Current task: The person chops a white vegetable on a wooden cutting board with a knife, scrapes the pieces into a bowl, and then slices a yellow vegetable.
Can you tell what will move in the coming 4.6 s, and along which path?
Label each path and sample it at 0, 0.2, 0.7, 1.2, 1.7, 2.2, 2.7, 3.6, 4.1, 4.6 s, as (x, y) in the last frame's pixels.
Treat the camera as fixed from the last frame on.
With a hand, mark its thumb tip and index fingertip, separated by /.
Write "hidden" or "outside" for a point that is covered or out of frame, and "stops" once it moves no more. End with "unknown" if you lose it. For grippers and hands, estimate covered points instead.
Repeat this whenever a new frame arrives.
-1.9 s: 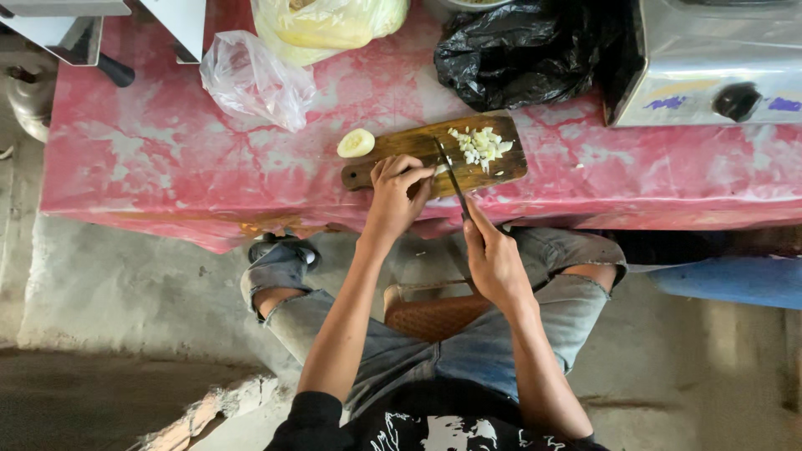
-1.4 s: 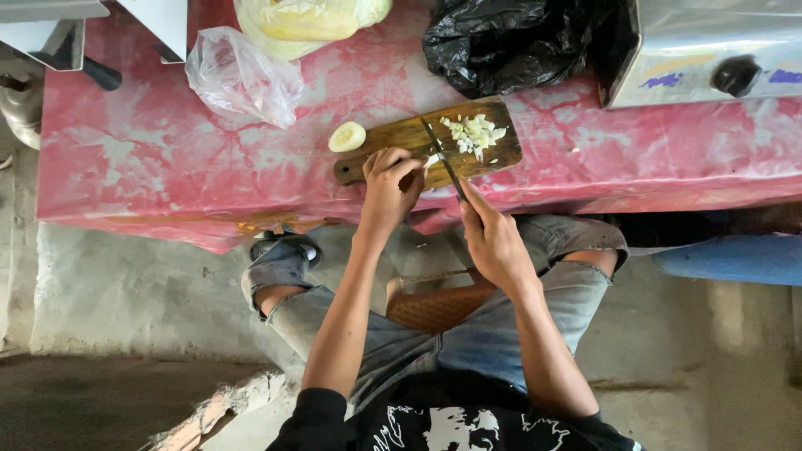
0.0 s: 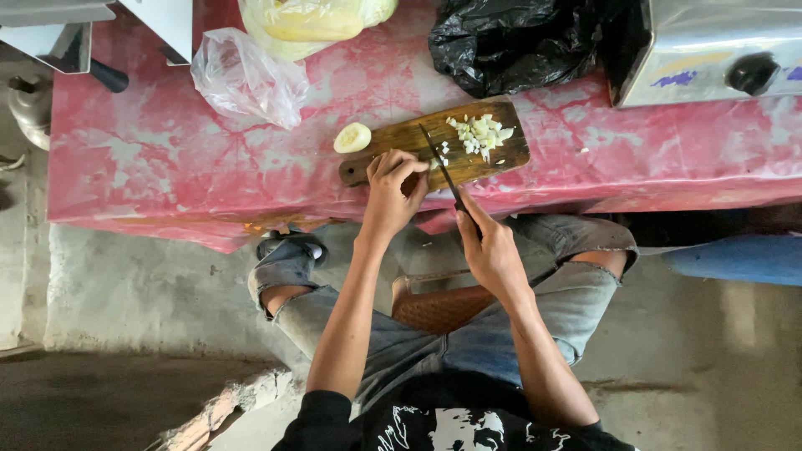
black-handled kitchen knife: (450, 182) (450, 184) (448, 182) (451, 187) (447, 187) (447, 186) (449, 187) (459, 192) (475, 188) (517, 170)
right hand: (464, 221)/(467, 198) (459, 218)/(463, 192) (461, 215)/(462, 189) (462, 219)/(466, 192) (461, 226)/(465, 201) (458, 222)/(463, 196) (460, 224)/(463, 196) (468, 219)/(474, 193) (485, 219)/(489, 197) (515, 205)/(518, 183)

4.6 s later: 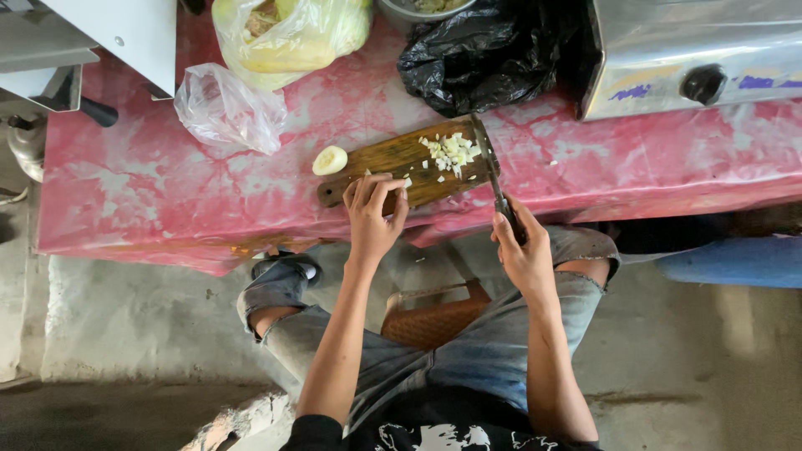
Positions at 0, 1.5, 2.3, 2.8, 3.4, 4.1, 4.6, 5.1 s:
black-handled kitchen knife: (496, 183) (435, 209) (429, 210) (433, 207) (429, 210) (427, 210) (439, 223) (431, 223)
left hand: (403, 192)/(401, 182) (404, 192)/(399, 184) (404, 196)/(400, 190) (407, 197)/(402, 195) (408, 199)/(402, 195) (408, 201)/(404, 197) (409, 199)/(402, 199) (404, 208)/(400, 202)
right hand: (496, 217)/(498, 196) (446, 243)/(454, 219) (437, 239)/(444, 217) (445, 245)/(452, 223) (439, 241)/(446, 222) (435, 241)/(442, 218) (448, 259)/(458, 230) (439, 255)/(450, 229)

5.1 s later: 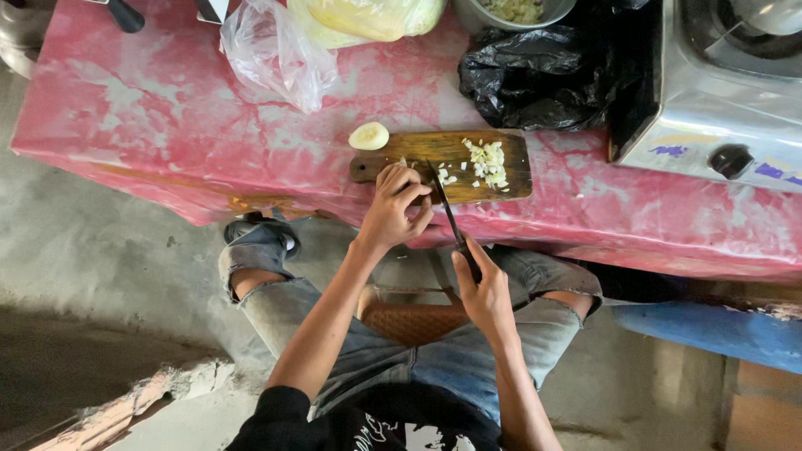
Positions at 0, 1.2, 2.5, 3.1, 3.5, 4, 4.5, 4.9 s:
black-handled kitchen knife: (452, 220) (460, 208) (452, 223) (455, 222) (458, 223) (466, 212) stops
right hand: (455, 253)/(467, 230) (463, 245)/(471, 224) (456, 259)/(463, 237) (458, 260)/(464, 238) (460, 259)/(463, 236) (471, 254)/(471, 230) stops

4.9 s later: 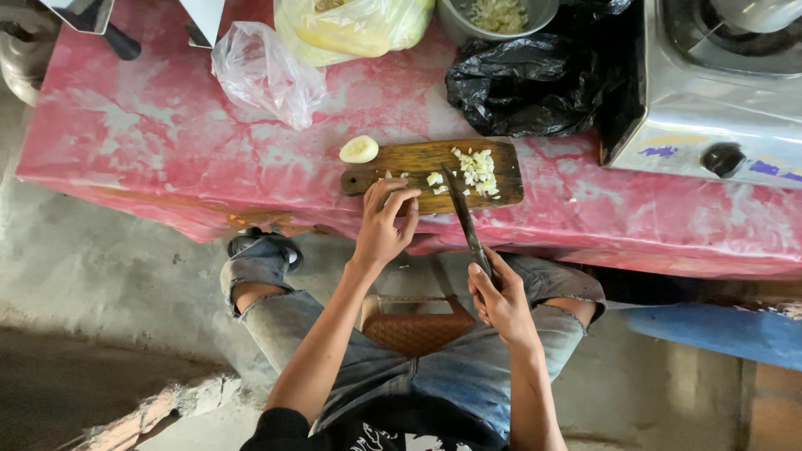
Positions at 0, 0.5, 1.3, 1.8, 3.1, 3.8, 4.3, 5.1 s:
left hand: (414, 203)/(416, 192) (403, 189)/(389, 171) (405, 188)/(395, 182) (406, 186)/(399, 184) (405, 187)/(399, 185) (411, 189)/(406, 185) (407, 187)/(401, 185) (402, 188)/(402, 183)

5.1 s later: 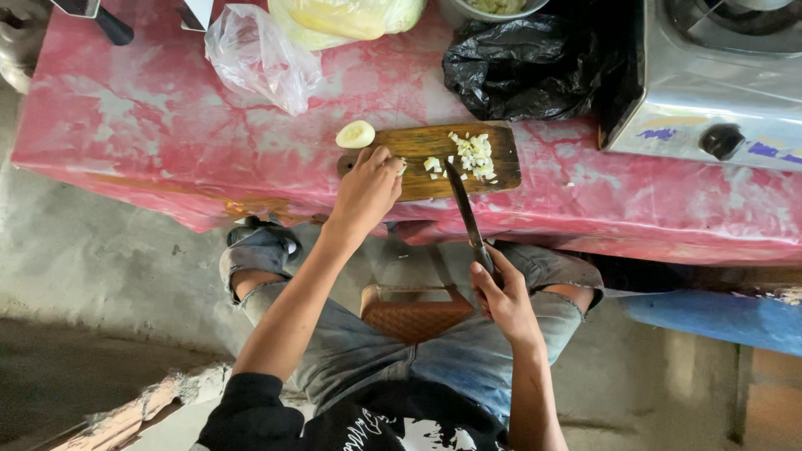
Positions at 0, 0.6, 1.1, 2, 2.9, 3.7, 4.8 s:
small white vegetable piece: (401, 167) (402, 165) (405, 162) (443, 176) (443, 177) (443, 175) (407, 160)
left hand: (398, 176)/(397, 171) (398, 176)/(399, 166) (401, 169)/(403, 160) (439, 180)/(441, 171) (437, 182)/(440, 173) (433, 181)/(440, 171) (395, 166)/(395, 159)
right hand: (474, 266)/(471, 243) (482, 271)/(479, 249) (482, 268)/(478, 243) (477, 263)/(474, 242) (482, 272)/(477, 250) (480, 274)/(477, 250) (461, 252)/(470, 228)

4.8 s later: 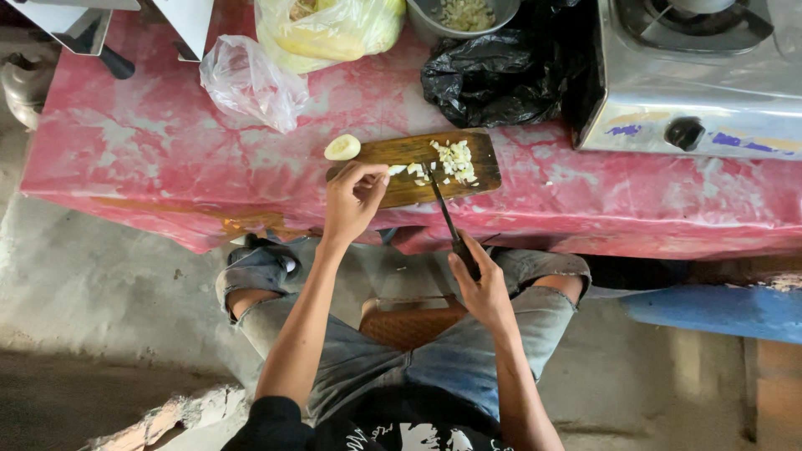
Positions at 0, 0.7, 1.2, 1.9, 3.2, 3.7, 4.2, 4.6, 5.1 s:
black-handled kitchen knife: (450, 224) (453, 219) (441, 209) (436, 204) (441, 199) (435, 208) (442, 206) (435, 215) (449, 207)
small white vegetable piece: (396, 169) (417, 179) (414, 175) (410, 173) (411, 179) (411, 186) stops
left hand: (385, 176)/(385, 169) (406, 182)/(405, 181) (406, 180)/(404, 178) (403, 181)/(403, 177) (401, 189)/(399, 185) (406, 195)/(404, 191) (408, 196)/(405, 193) stops
right hand: (451, 256)/(460, 233) (454, 249)/(467, 226) (446, 242)/(455, 216) (442, 240)/(449, 216) (450, 239)/(458, 216) (444, 239)/(451, 217) (447, 243)/(457, 215) (442, 246)/(450, 223) (453, 240)/(463, 215)

